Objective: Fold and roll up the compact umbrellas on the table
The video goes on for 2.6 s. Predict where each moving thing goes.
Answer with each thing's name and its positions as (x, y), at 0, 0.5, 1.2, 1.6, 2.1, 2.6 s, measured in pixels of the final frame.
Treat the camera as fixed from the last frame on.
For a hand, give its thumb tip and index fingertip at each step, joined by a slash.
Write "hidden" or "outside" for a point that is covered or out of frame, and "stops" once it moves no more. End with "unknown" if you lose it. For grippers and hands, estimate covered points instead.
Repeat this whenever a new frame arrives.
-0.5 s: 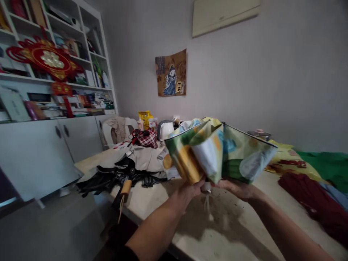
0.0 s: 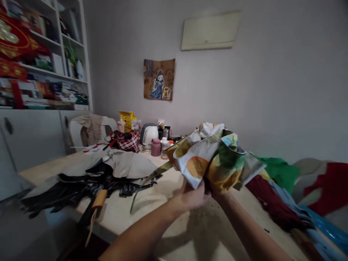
yellow, green and white patterned compact umbrella: hidden hidden (237, 167) (229, 166) (229, 164) (241, 164)

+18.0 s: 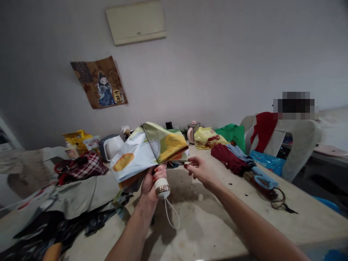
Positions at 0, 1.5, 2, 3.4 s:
yellow, green and white patterned compact umbrella: (151, 154) (163, 147) (161, 147) (168, 159)
left hand: (159, 166)/(153, 171) (166, 159)/(161, 163) (163, 160)/(158, 163) (174, 174)/(167, 182)
right hand: (185, 165)/(188, 162) (182, 180)/(178, 168) (183, 177)/(182, 179) (199, 152)/(199, 153)

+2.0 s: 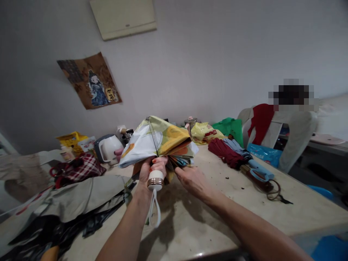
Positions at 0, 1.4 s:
yellow, green and white patterned compact umbrella: (155, 145) (162, 157)
left hand: (157, 159)/(152, 162) (168, 172)/(162, 180)
right hand: (179, 174)/(178, 176) (194, 149)/(194, 149)

